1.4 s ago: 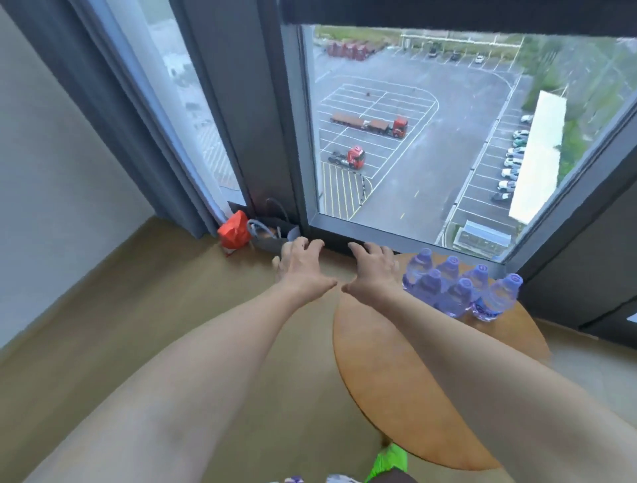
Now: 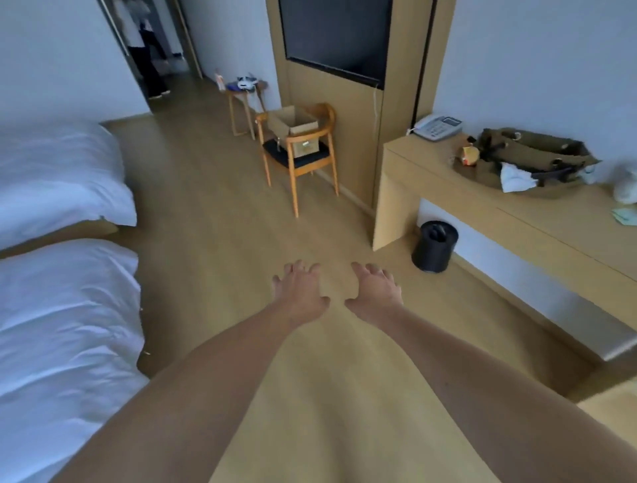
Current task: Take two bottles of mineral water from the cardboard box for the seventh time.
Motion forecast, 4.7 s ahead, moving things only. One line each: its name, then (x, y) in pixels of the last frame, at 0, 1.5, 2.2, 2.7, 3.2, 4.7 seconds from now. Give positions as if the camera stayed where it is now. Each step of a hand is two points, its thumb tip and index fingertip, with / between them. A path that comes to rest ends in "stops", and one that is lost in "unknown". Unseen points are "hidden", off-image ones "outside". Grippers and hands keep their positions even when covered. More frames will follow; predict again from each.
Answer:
mineral water bottle: hidden (291, 131) (291, 131) (291, 131) (292, 130) (291, 114)
mineral water bottle: hidden (301, 135) (301, 135) (301, 135) (301, 135) (294, 104)
left hand: (329, 298)/(317, 268) (248, 119)/(245, 115) (261, 104)/(261, 102) (279, 110)/(281, 110) (286, 122)/(291, 121) (283, 100)/(288, 105)
right hand: (350, 301)/(353, 263) (257, 124)/(262, 120) (265, 111)/(271, 109) (281, 118)/(289, 122) (294, 126)/(297, 132) (294, 101)/(299, 108)

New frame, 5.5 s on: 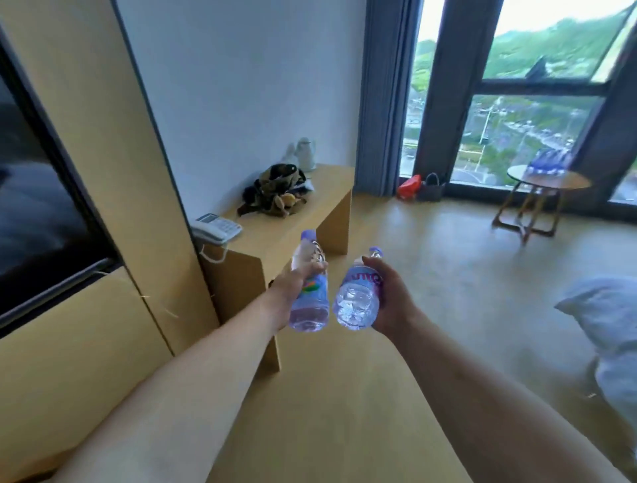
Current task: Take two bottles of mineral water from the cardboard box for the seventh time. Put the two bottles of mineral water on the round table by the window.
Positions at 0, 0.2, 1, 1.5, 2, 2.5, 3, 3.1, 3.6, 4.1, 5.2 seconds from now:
mineral water bottle: (310, 284) (393, 255) (525, 187) (557, 168) (570, 159) (579, 144) (581, 137) (577, 138) (557, 149) (556, 154) (552, 163)
mineral water bottle: (359, 292) (440, 268) (563, 197) (591, 171) (597, 158) (602, 142) (601, 137) (597, 137) (577, 145) (572, 154) (566, 160)
left hand: (332, 268)/(323, 277) (419, 238)/(408, 246) (546, 177)/(536, 187) (575, 156)/(564, 166) (587, 147)/(575, 156) (590, 129)/(586, 142) (595, 124)/(586, 130) (591, 127)/(583, 132) (563, 136)/(561, 142) (562, 146)/(559, 147) (561, 156)/(551, 158)
right hand: (358, 261)/(359, 270) (438, 245)/(438, 252) (561, 178)/(560, 188) (591, 155)/(587, 165) (595, 145)/(594, 153) (600, 132)/(599, 139) (600, 126)/(597, 134) (595, 128)/(593, 134) (577, 132)/(575, 143) (567, 150)/(575, 152) (564, 158)/(567, 157)

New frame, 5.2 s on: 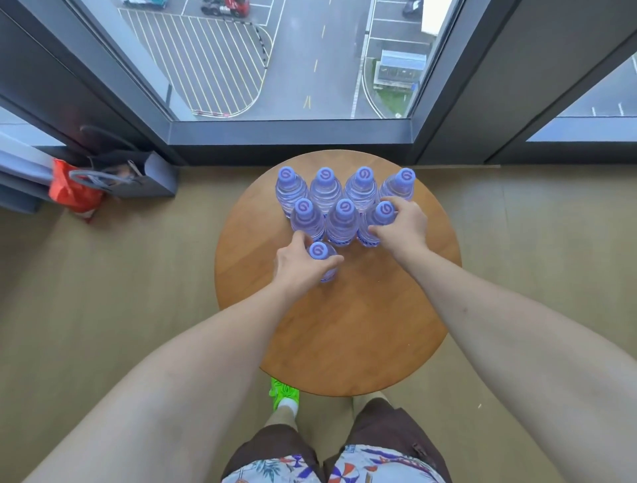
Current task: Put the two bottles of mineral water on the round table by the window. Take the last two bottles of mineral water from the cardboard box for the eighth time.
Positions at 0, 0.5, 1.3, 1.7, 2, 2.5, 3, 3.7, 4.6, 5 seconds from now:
left hand: (344, 256)/(314, 246) (313, 285)/(305, 251) (287, 288)/(278, 260) (310, 254)/(300, 226) (255, 264)/(240, 229) outside unknown
right hand: (368, 229)/(385, 201) (314, 281)/(316, 246) (312, 262)/(324, 233) (377, 210)/(376, 186) (286, 234)/(276, 202) outside unknown

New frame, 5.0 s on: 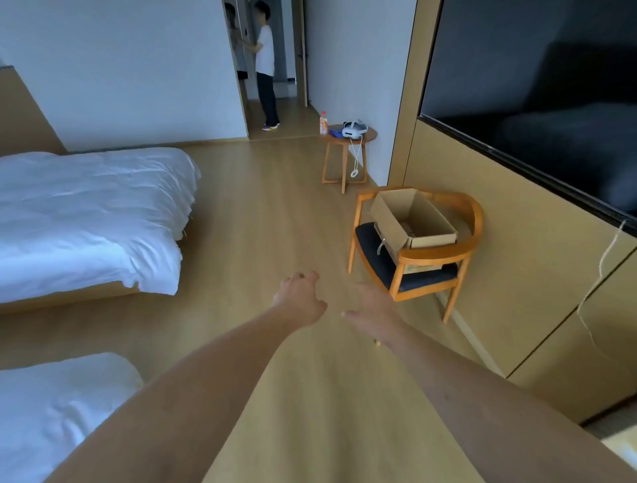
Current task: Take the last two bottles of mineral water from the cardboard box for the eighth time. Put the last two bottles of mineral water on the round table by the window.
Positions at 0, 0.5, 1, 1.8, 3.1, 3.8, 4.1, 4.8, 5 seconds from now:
mineral water bottle: hidden (407, 233) (407, 233) (411, 231) (413, 227) (489, 212) (486, 268) outside outside
mineral water bottle: hidden hidden hidden (404, 230) (415, 223) (464, 206) (423, 231) outside outside
left hand: (321, 303)/(314, 279) (338, 227)/(337, 217) (368, 195)/(370, 190) (404, 215)/(408, 214) (407, 215)/(416, 221) (464, 194)/(468, 190) (442, 215)/(453, 244) outside outside
right hand: (343, 312)/(349, 296) (353, 235)/(362, 226) (381, 206)/(389, 206) (408, 231)/(412, 236) (412, 222)/(422, 229) (471, 194)/(486, 212) (447, 229)/(438, 222) outside outside

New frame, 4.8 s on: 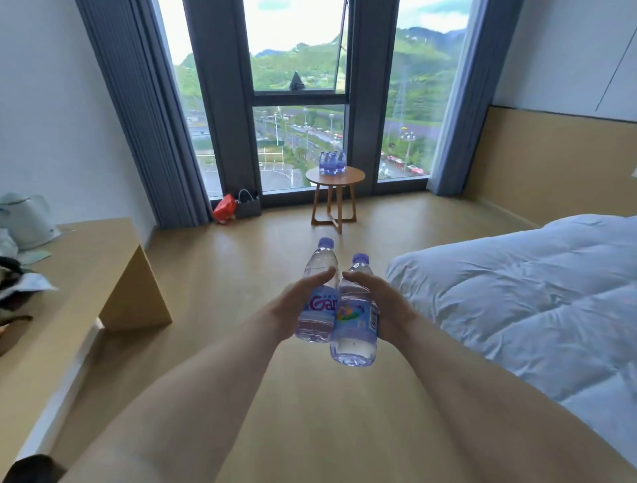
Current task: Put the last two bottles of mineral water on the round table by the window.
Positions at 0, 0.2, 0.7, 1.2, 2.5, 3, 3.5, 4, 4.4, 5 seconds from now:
mineral water bottle: (318, 292) (329, 254) (343, 211) (347, 182) (343, 150) (335, 148) (334, 149) (337, 156) (336, 160) (335, 164)
mineral water bottle: (355, 313) (360, 270) (365, 218) (365, 184) (354, 146) (344, 149) (344, 151) (346, 156) stops
left hand: (339, 274)/(341, 293) (347, 237)/(348, 255) (355, 197)/(352, 210) (358, 169)/(354, 182) (349, 141)/(349, 147) (340, 142)/(341, 145) (339, 144)/(338, 146) (341, 152)/(338, 154) (339, 158)/(337, 160) (338, 163)/(336, 164)
right hand: (343, 276)/(336, 281) (350, 241)/(344, 247) (358, 198)/(355, 205) (360, 170)/(359, 175) (350, 138)/(350, 141) (339, 140)/(339, 146) (338, 146)/(341, 149) (344, 155)/(346, 155) (344, 160)/(342, 160) (344, 158)/(341, 158)

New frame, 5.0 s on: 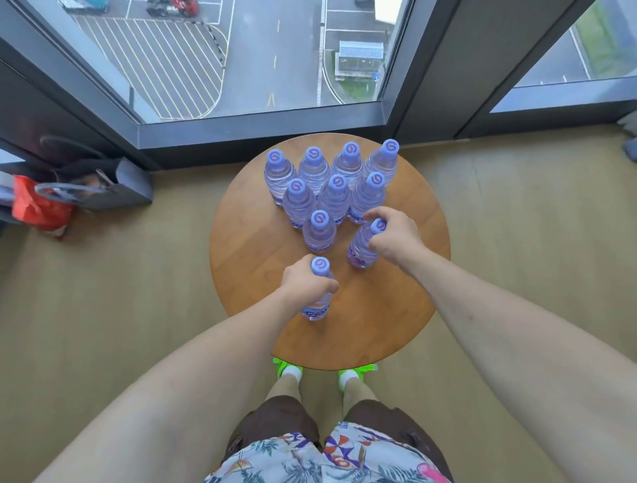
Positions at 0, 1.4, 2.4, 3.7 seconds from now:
mineral water bottle: (317, 290) (315, 290) (319, 285) (338, 258)
mineral water bottle: (366, 244) (351, 228) (355, 224) (355, 224)
left hand: (335, 285)/(325, 272) (333, 289)/(322, 275) (326, 308)/(308, 265) (322, 282)/(302, 253)
right hand: (374, 244)/(363, 220) (348, 226)/(353, 205) (320, 275)/(329, 266) (342, 259)/(346, 246)

